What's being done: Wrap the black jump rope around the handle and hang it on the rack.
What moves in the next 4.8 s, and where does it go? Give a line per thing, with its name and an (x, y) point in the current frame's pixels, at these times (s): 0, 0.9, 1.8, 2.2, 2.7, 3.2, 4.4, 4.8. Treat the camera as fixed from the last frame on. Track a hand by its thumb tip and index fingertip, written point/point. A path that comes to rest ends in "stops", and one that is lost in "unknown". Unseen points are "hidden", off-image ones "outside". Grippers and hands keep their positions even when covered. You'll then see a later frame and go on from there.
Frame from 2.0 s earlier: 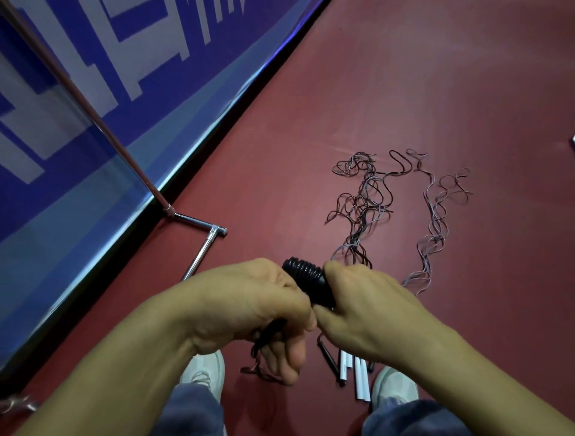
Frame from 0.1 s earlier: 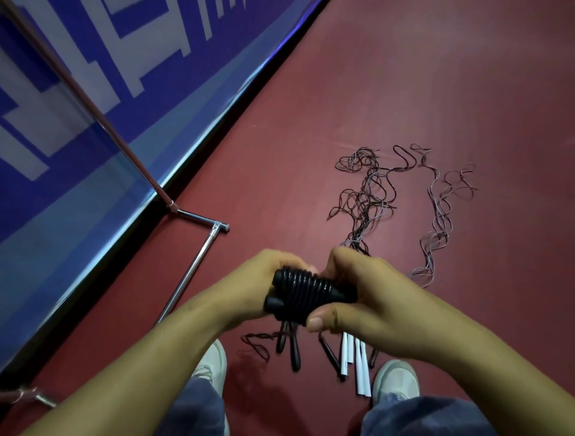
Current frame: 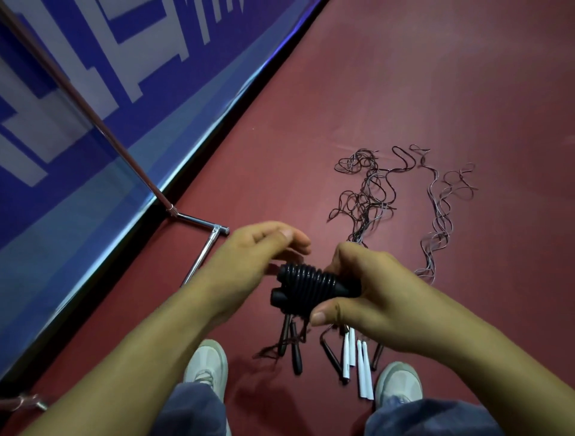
black jump rope with thick black handles: (329, 294) (329, 282) (326, 283) (332, 275) (350, 244) (344, 254) (336, 256) (331, 256)
left hand: (298, 238)/(309, 248) (331, 295)/(350, 270) (331, 296)/(325, 269) (276, 219)/(313, 244) (320, 278)/(313, 263) (306, 260)/(308, 292) (316, 252)/(300, 253) (312, 245)/(298, 239)
right hand: (305, 321)/(333, 284) (311, 332)/(332, 258) (298, 317)/(319, 264) (318, 291)/(332, 271) (334, 231)/(331, 246) (330, 241)/(332, 256) (326, 230)/(314, 259) (320, 229)/(311, 258)

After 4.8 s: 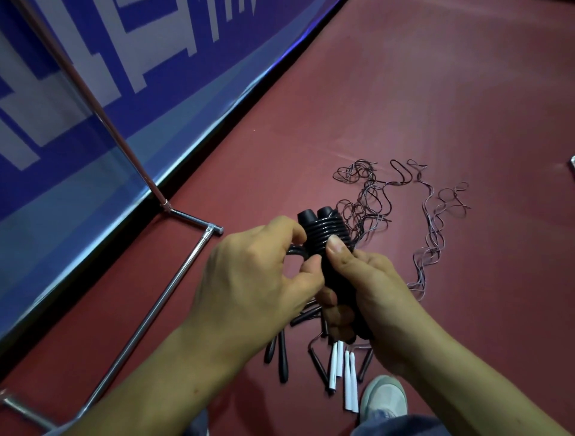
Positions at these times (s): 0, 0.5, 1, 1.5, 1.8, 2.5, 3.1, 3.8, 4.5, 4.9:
black jump rope with thick black handles: (337, 268) (324, 274) (303, 354) (308, 329) (321, 313) (350, 260) (346, 249) (354, 252) (292, 338) (288, 355)
left hand: (319, 255)/(304, 247) (313, 272)/(298, 296) (294, 300)/(295, 288) (300, 262)/(276, 286) (305, 259)/(285, 285) (329, 283)/(342, 284) (335, 249)/(334, 271) (344, 283)/(322, 304) (309, 289)/(294, 289) (317, 289)/(309, 289)
right hand: (328, 239)/(315, 268) (313, 289)/(321, 289) (269, 384)/(318, 356) (280, 358)/(311, 332) (301, 343)/(302, 276) (349, 251)/(345, 263) (365, 218)/(324, 232) (366, 220)/(346, 263) (273, 359)/(319, 356) (287, 356)/(307, 375)

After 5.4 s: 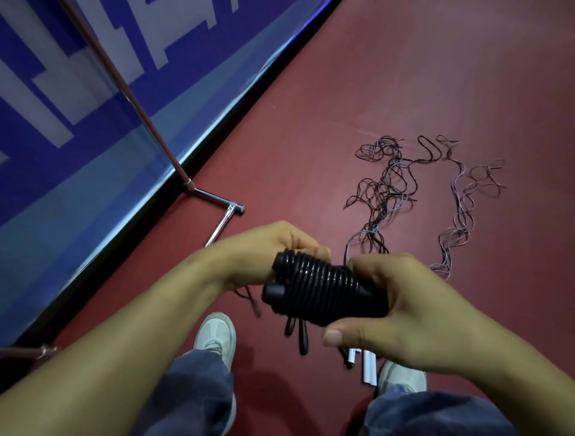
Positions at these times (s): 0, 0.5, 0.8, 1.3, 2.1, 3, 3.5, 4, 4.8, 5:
black jump rope with thick black handles: (337, 293) (376, 240) (384, 231) (378, 223) (373, 219) (406, 266) (388, 286) (376, 263) (386, 286) (387, 279)
left hand: (333, 262)/(302, 278) (363, 266)/(345, 293) (361, 260)/(355, 268) (390, 282)/(362, 273) (362, 269)/(348, 247) (412, 320)/(412, 307) (384, 323)/(355, 318) (400, 316)/(365, 304) (386, 314)/(343, 313) (382, 303)/(351, 311)
right hand: (314, 336)/(359, 308) (352, 254)/(376, 242) (382, 219)/(376, 228) (368, 210)/(368, 226) (367, 210)/(343, 197) (422, 236)/(381, 175) (357, 264)/(368, 240) (337, 250)/(372, 231) (349, 243)/(367, 235) (359, 225)/(378, 231)

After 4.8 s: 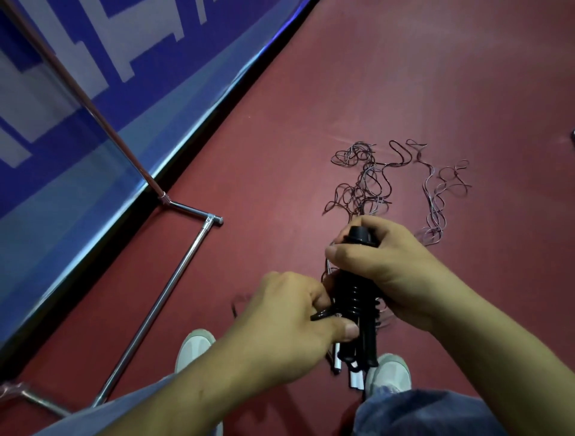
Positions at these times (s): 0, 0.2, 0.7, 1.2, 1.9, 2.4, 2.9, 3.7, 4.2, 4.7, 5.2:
black jump rope with thick black handles: (357, 295) (358, 287) (342, 272) (316, 295) (333, 266) (328, 262) (329, 267) (347, 265) (341, 266) (344, 280) (339, 328)
left hand: (358, 323)/(316, 325) (355, 312)/(323, 323) (335, 304)/(302, 289) (286, 291)/(287, 286) (309, 264)/(299, 274) (302, 240)/(281, 267) (307, 250)/(300, 276) (330, 264)/(338, 260) (319, 240)/(305, 268) (311, 266)/(306, 272) (289, 322)/(283, 304)
right hand: (319, 254)/(337, 245) (328, 236)/(348, 240) (337, 223)/(340, 243) (304, 314)/(309, 307) (316, 289)/(309, 257) (314, 281)/(303, 250) (306, 286)/(312, 253) (321, 282)/(337, 259) (322, 226)/(327, 252) (333, 231)/(292, 261) (306, 316)/(286, 330)

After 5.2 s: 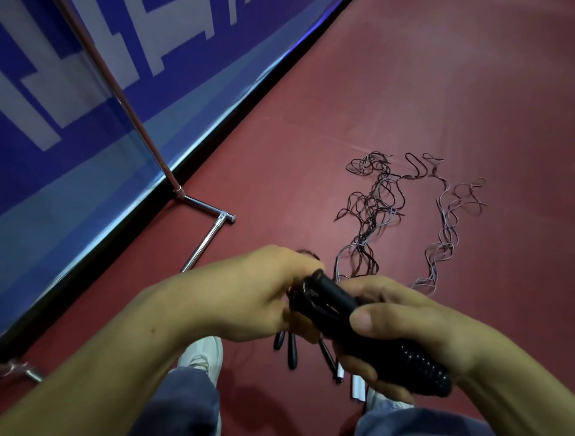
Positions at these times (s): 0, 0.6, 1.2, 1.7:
black jump rope with thick black handles: (373, 340) (359, 376) (369, 308) (379, 291)
left hand: (317, 328)/(317, 310) (311, 308)/(329, 291) (310, 294)/(326, 291) (350, 268)/(332, 289)
right hand: (344, 324)/(315, 336) (321, 380)/(308, 357) (336, 296)/(353, 294) (352, 252)/(359, 279)

